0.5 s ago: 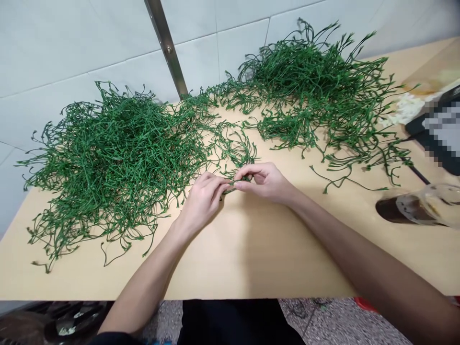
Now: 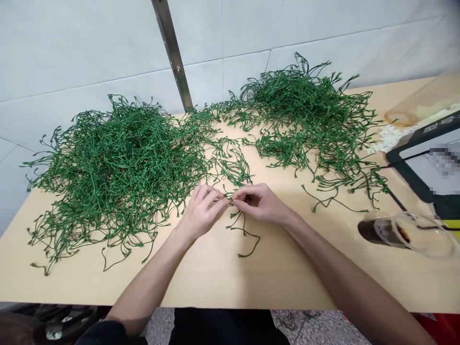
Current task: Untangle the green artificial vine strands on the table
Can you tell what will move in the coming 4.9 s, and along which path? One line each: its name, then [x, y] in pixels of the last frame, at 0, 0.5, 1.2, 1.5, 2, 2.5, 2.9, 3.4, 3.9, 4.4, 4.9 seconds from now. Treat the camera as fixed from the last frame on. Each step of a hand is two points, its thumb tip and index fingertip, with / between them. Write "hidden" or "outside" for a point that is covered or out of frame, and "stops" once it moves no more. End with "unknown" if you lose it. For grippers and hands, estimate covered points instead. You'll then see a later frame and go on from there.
left hand: [227, 203]/[229, 202] [226, 200]/[228, 199] [230, 202]/[229, 199] [227, 200]/[228, 202] [231, 208]/[230, 209] [229, 211]/[238, 209] [228, 209]/[233, 211] [224, 200]/[219, 197] [226, 199]/[231, 191] [223, 197]/[230, 194] [222, 195]/[226, 187]
right hand: [233, 204]/[234, 208] [232, 199]/[233, 205] [231, 194]/[232, 197] [232, 193]/[233, 197] [233, 195]/[233, 200] [231, 196]/[234, 201] [230, 199]/[230, 206] [229, 199]/[228, 204] [232, 192]/[234, 192] [232, 195]/[228, 192] [234, 192]/[229, 187]

